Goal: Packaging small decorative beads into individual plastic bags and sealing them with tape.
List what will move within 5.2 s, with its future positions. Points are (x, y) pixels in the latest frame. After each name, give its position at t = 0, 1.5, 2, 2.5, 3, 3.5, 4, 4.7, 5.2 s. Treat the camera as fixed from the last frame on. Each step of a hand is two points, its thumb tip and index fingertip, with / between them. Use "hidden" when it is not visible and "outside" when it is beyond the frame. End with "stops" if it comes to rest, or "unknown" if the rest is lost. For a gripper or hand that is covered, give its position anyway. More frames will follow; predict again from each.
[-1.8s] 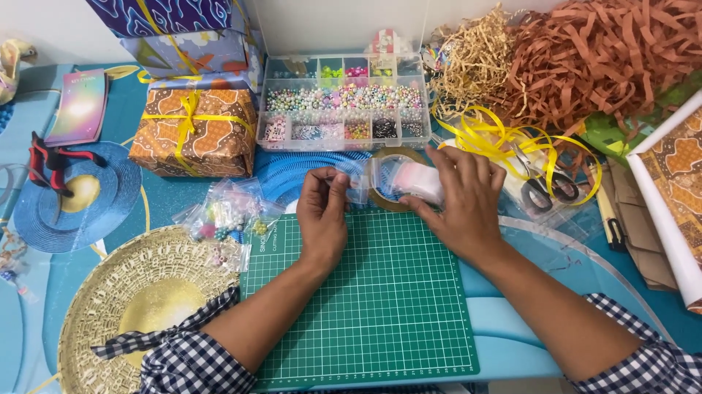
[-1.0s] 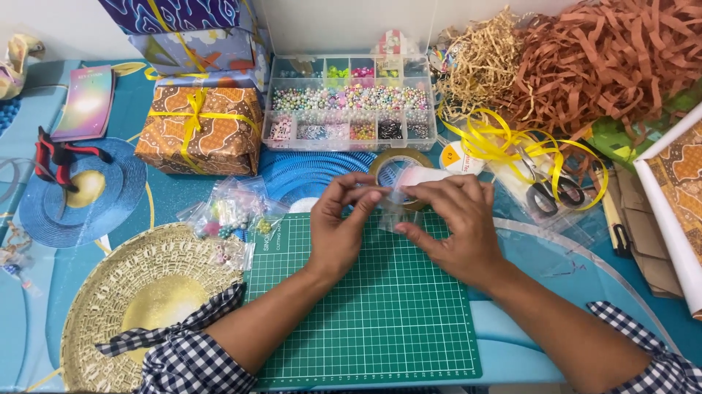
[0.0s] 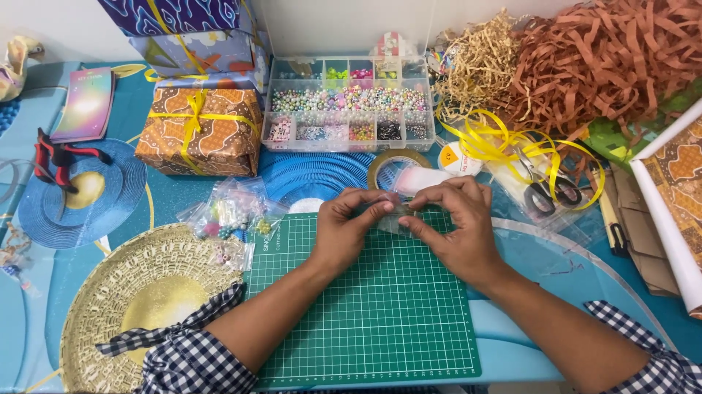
small clear zip bag: (395, 216) (406, 219) (403, 221) (402, 221) (409, 223) (402, 214) (405, 218) (414, 218) (402, 214)
left hand: (396, 204)/(394, 197) (404, 212)/(409, 204) (404, 215)/(406, 208) (405, 220)/(400, 212) (409, 225)/(409, 211) (392, 207)/(393, 200) (400, 213)/(399, 204) (407, 220)/(408, 216) (406, 218)/(400, 208)
right hand: (406, 218)/(414, 207) (418, 207)/(414, 203) (409, 214)/(412, 199) (408, 218)/(410, 208) (417, 211)/(413, 211) (411, 215)/(415, 195) (413, 212)/(415, 208) (425, 205)/(418, 191) (403, 223)/(406, 207)

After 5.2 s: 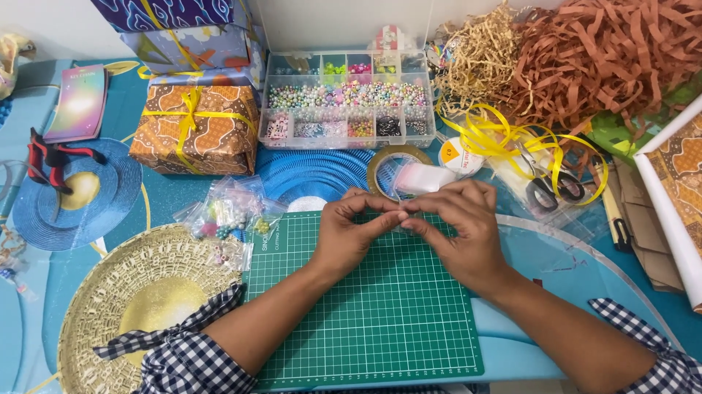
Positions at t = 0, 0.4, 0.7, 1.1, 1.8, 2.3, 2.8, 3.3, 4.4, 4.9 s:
left hand: (406, 216)/(401, 206) (406, 217)/(402, 210) (409, 217)/(403, 211) (407, 218)/(397, 206) (405, 212)/(366, 175) (408, 214)/(395, 201) (406, 217)/(384, 184) (408, 222)/(374, 190) (404, 220)/(369, 185) (407, 228)/(378, 194)
right hand: (404, 221)/(406, 205) (406, 220)/(402, 208) (409, 215)/(402, 205) (407, 216)/(403, 207) (401, 221)/(404, 206) (406, 216)/(407, 212) (406, 215)/(409, 205) (406, 216)/(410, 215) (410, 213)/(408, 211) (411, 220)/(416, 224)

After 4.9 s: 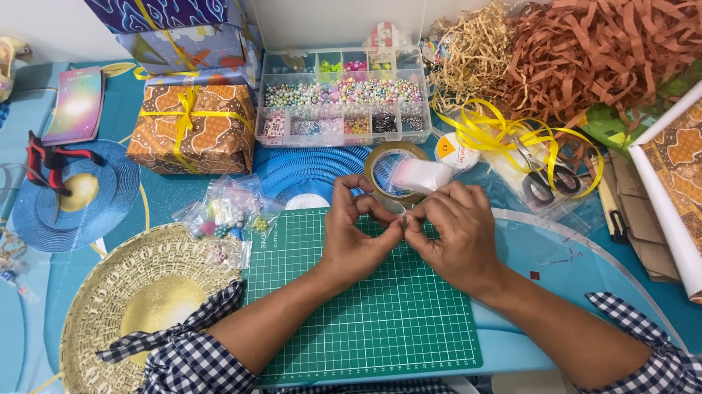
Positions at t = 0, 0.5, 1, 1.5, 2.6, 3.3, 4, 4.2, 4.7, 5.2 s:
small clear zip bag: (395, 208) (401, 215) (393, 214) (398, 213) (391, 214) (393, 214) (394, 213) (389, 212) (348, 170) (344, 164)
left hand: (404, 223)/(374, 189) (407, 228)/(414, 201) (409, 222)/(405, 194) (410, 221)/(407, 198) (403, 211)/(400, 193) (413, 224)/(403, 196) (406, 219)/(400, 194) (402, 216)/(398, 193) (368, 178)/(349, 156) (368, 176)/(344, 150)
right hand: (408, 216)/(413, 219) (415, 213)/(420, 219) (403, 210)/(409, 212) (411, 211)/(410, 213) (404, 215)/(398, 213) (398, 228)/(401, 211) (395, 231)/(395, 208) (394, 232)/(394, 208) (413, 198)/(413, 176) (391, 119)/(387, 117)

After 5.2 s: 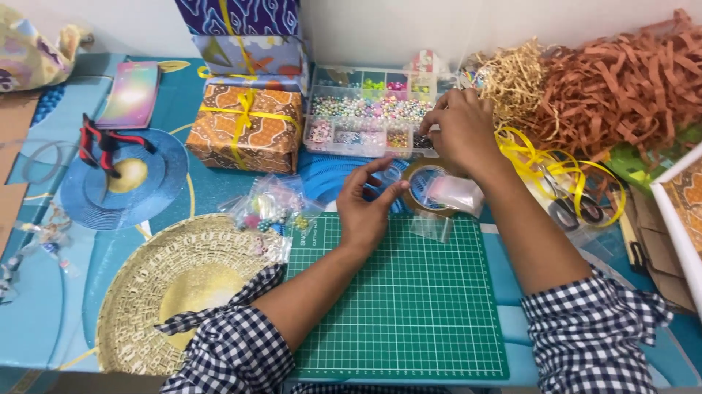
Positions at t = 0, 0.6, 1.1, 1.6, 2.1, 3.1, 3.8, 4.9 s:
small clear zip bag: (392, 173) (394, 174) (394, 176) (395, 177) (396, 177) (404, 177) (412, 224) (387, 168)
left hand: (412, 186)/(391, 160) (411, 186)/(393, 162) (412, 189)/(394, 162) (414, 189)/(395, 163) (414, 189)/(396, 164) (411, 179)/(410, 154) (396, 173)/(405, 163) (377, 167)/(379, 173)
right hand: (430, 137)/(426, 135) (424, 135)/(425, 136) (433, 125)/(428, 121) (428, 131)/(424, 127) (413, 152)/(410, 149) (407, 166)/(405, 166) (418, 166)/(421, 166) (393, 168)/(397, 168)

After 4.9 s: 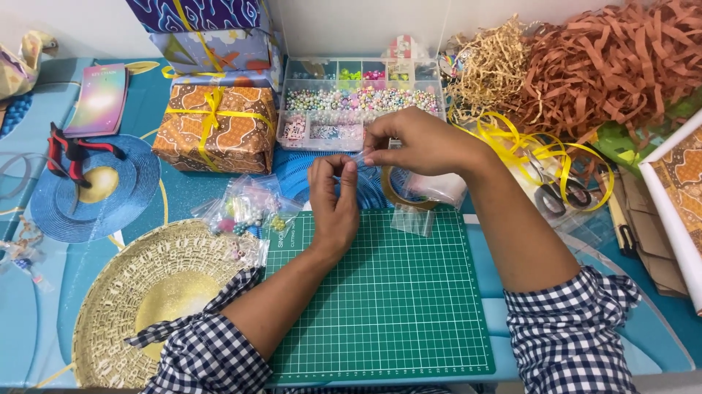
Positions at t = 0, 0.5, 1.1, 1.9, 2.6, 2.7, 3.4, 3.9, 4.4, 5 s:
small clear zip bag: (359, 164) (360, 162) (355, 161) (360, 165) (368, 165) (369, 167) (374, 134) (287, 190) (272, 210) (272, 210)
left hand: (349, 163)/(354, 168) (356, 162)/(355, 165) (354, 165)/(355, 171) (350, 167)/(357, 171) (358, 165)/(360, 169) (358, 167)/(360, 173) (367, 183)/(377, 189) (368, 176)/(373, 190) (368, 174)/(373, 181) (300, 175)/(303, 159)
right hand: (366, 163)/(371, 163) (365, 159)/(368, 159) (363, 163)/(367, 165) (366, 164)/(369, 166) (378, 164)/(379, 165) (380, 166)/(380, 167) (391, 123)/(392, 121) (308, 185)/(304, 179) (282, 182)/(282, 153) (400, 111)/(395, 103)

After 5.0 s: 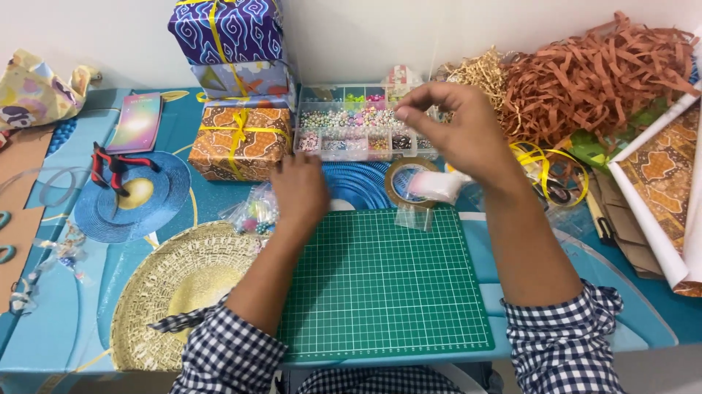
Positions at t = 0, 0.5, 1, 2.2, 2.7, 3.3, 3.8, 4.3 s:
small clear zip bag: (414, 218) (414, 218) (414, 218) (414, 218) (417, 199) (413, 185) (416, 184) (418, 189)
left hand: (313, 184)/(316, 170) (311, 189)/(301, 175) (309, 187)/(298, 184) (402, 200)/(398, 193) (407, 197)/(406, 195) (407, 179)/(404, 170) (410, 181)/(403, 163) (413, 189)/(416, 184)
right hand: (400, 117)/(397, 111) (389, 190)/(387, 188) (366, 243)/(369, 243) (435, 198)/(437, 173) (431, 175)/(432, 166) (423, 184)/(420, 182) (423, 179)/(419, 176) (424, 178)/(422, 172)

